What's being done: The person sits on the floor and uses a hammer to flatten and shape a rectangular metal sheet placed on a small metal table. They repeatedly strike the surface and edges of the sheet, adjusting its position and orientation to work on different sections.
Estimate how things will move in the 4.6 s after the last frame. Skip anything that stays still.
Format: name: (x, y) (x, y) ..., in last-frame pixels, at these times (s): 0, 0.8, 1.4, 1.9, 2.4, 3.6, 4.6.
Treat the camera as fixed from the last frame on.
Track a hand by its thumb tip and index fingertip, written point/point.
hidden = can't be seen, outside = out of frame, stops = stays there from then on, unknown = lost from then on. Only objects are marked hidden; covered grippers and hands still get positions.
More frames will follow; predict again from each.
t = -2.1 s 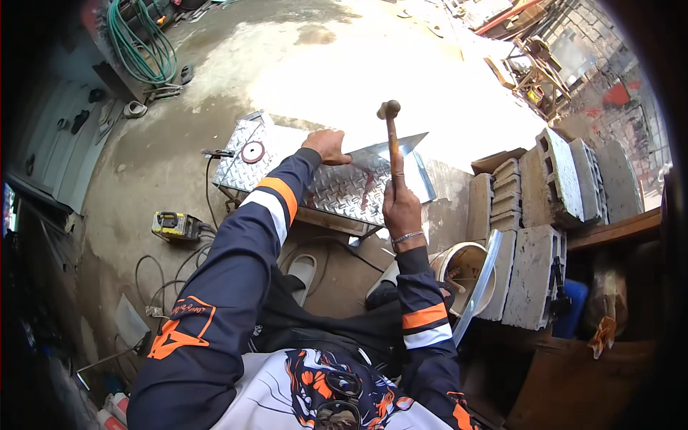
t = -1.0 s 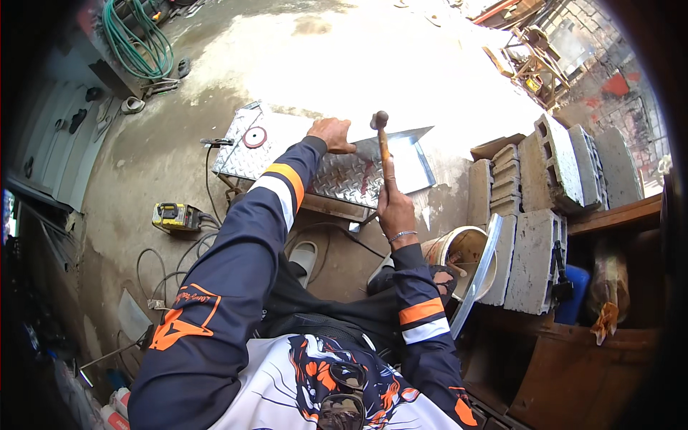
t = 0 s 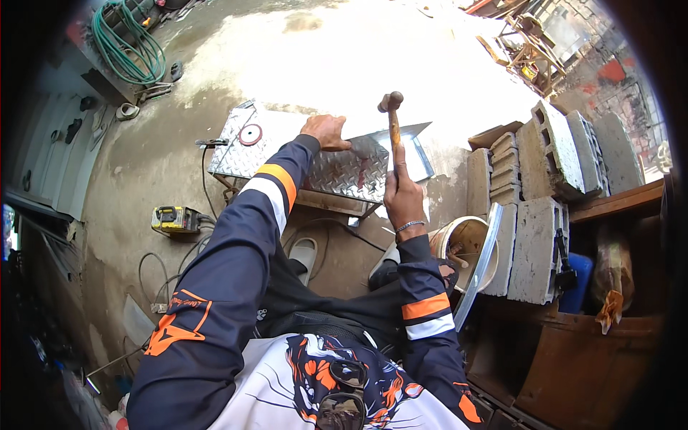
ball-peen hammer with yellow handle: (397, 144) (406, 149) (419, 153) (410, 157) (411, 189) (420, 224) (400, 203)
rectangular metal sheet with folded edges and green sticker: (360, 143) (363, 147) (364, 151) (361, 150) (363, 147) (342, 134) (337, 169)
left hand: (350, 147)/(339, 127) (352, 150)/(341, 130) (351, 153)/(341, 133) (351, 156)/(341, 135) (354, 161)/(344, 140) (355, 156)/(339, 149) (334, 211)/(330, 176)
right hand: (391, 179)/(402, 147) (401, 181)/(412, 152) (416, 181)/(426, 151) (405, 193)/(415, 163) (404, 216)/(419, 190) (413, 234)/(429, 217) (394, 216)/(406, 195)

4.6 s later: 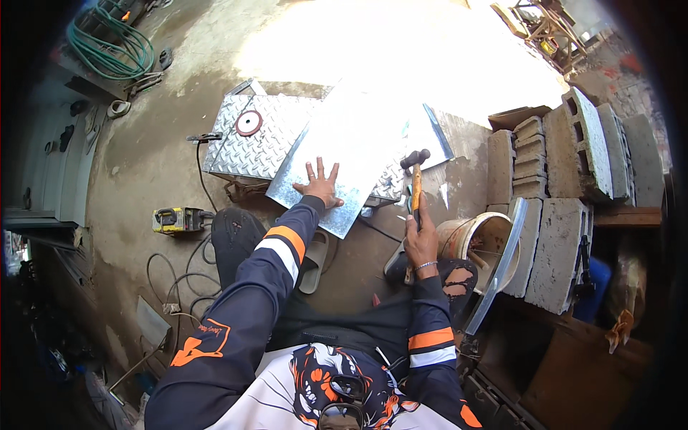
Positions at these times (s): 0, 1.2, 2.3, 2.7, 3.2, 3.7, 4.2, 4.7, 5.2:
ball-peen hammer with yellow handle: (416, 202) (426, 212) (393, 200) (390, 207) (417, 225) (395, 227) (415, 229) (424, 218) (413, 237)
rectangular metal sheet with folded edges and green sticker: (342, 157) (341, 154) (335, 151) (333, 149) (338, 142) stops
left hand: (341, 205)/(335, 165) (368, 195)/(357, 156) (364, 189)/(351, 152) (364, 186)/(349, 150) (368, 181)/(354, 146) (361, 192)/(350, 150) stops
right hand: (409, 218)/(422, 193) (420, 213)/(432, 205) (399, 204)/(410, 191) (393, 213)/(405, 200) (418, 231)/(427, 218) (399, 233)/(410, 218) (409, 235)/(421, 221) (416, 225)/(428, 213) (399, 246)/(413, 231)

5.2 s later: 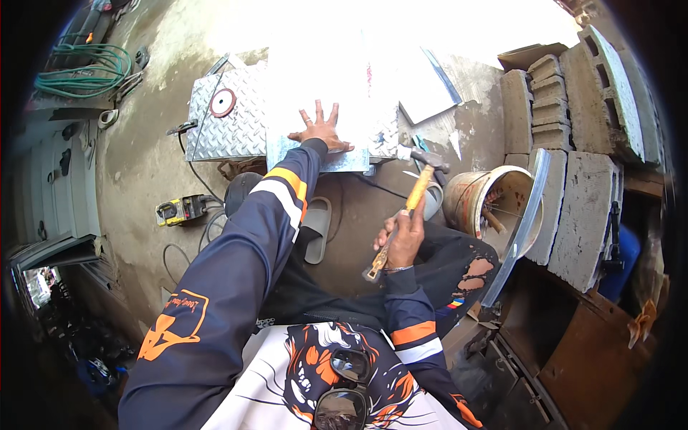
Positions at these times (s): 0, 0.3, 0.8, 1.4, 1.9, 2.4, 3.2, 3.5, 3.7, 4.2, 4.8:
ball-peen hammer with yellow handle: (414, 202) (409, 200) (415, 174) (407, 156) (423, 132) (404, 130) (469, 181) (479, 163) (492, 164) (495, 169) (485, 162)
rectangular metal sheet with folded edges and green sticker: (317, 102) (316, 101) (316, 99) (312, 97) (322, 102) (317, 100) (320, 99) (320, 105) (335, 110) (314, 108) (323, 111)
left hand: (353, 152)/(335, 105) (353, 150)/(335, 105) (353, 150)/(337, 105) (348, 149)/(332, 104) (356, 157)/(349, 102) (354, 154)/(346, 99) (396, 116)/(367, 101) (364, 142)/(362, 130) (341, 171)/(345, 161) (277, 116)/(276, 117) (423, 132)/(375, 118)
right hand: (398, 215)/(415, 195) (395, 214)/(413, 196) (396, 185)/(413, 167) (402, 164)/(416, 146) (412, 140)/(426, 128) (402, 132)/(414, 118) (471, 184)/(476, 167) (481, 161)/(482, 143) (494, 160)/(497, 145) (503, 166)/(504, 157) (488, 158)/(485, 148)

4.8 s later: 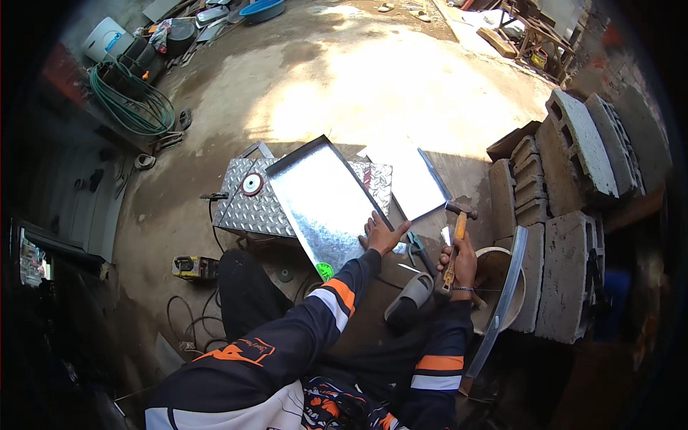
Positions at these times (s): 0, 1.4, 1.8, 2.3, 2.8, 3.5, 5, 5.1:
ball-peen hammer with yellow handle: (457, 242) (371, 232) (407, 254) (390, 226) (399, 222) (392, 210) (396, 231) (386, 230)
left hand: (408, 223)/(371, 213) (344, 259)/(333, 213) (347, 255)/(334, 212) (353, 250)/(333, 212) (356, 251)/(355, 200) unknown
right hand: (458, 237)/(457, 230) (373, 255)/(380, 226) (409, 253)/(411, 241) (393, 226)/(393, 216) (399, 223)/(402, 211) (396, 210)/(401, 201) (392, 232)/(400, 220) (387, 235)/(395, 222)

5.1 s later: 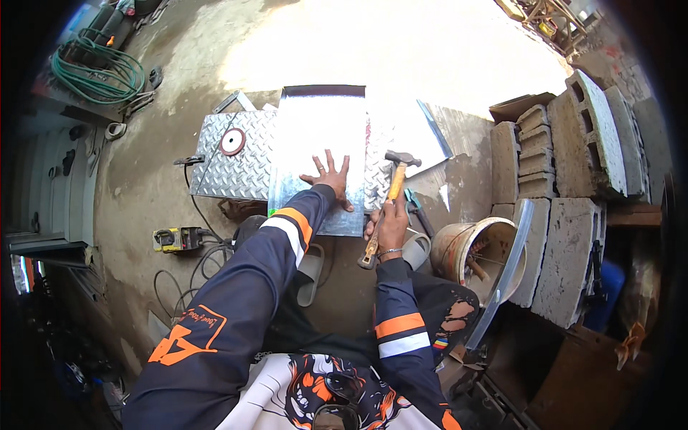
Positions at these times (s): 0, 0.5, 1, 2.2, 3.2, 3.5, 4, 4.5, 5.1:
ball-peen hammer with yellow handle: (391, 197) (379, 209) (396, 197) (412, 235) (412, 224) (401, 220) (412, 234) (371, 259) (381, 266)
right hand: (393, 203)/(401, 187) (382, 215)/(392, 195) (386, 204)/(395, 188) (413, 236)/(421, 221) (404, 228)/(417, 213) (394, 224)/(406, 207) (402, 238)/(414, 222) (375, 263)/(386, 244) (375, 273)/(386, 256)

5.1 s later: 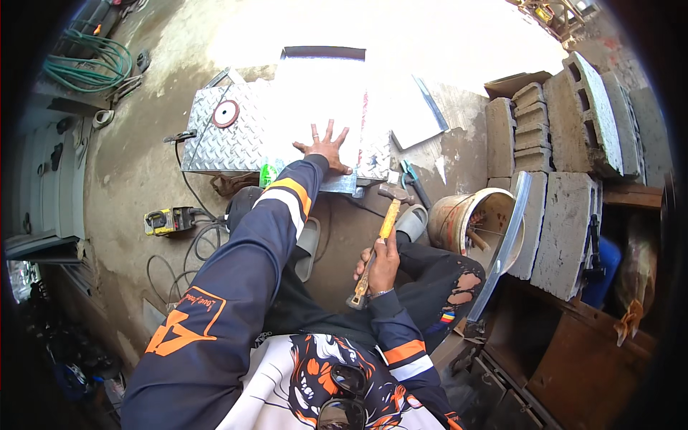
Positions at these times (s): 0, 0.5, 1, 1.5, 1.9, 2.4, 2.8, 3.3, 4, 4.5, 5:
ball-peen hammer with yellow handle: (383, 236) (377, 237) (429, 231) (446, 218) (458, 219) (454, 224) (453, 223) (413, 213) (393, 219) (390, 223) (380, 221)
rectangular metal sheet with folded edges and green sticker: (316, 117) (319, 117) (322, 116) (318, 121) (341, 136) (338, 136) (327, 137) (329, 111) (335, 116) (331, 119) hidden
right hand: (376, 243)/(387, 227) (377, 243)/(387, 225) (427, 236)/(430, 217) (446, 214)/(441, 214) (461, 216)/(458, 213) (460, 217)/(457, 215) (458, 214)/(455, 212) (416, 216)/(416, 201) (389, 221)/(399, 208) (389, 223)/(397, 207) (377, 224)/(387, 207)

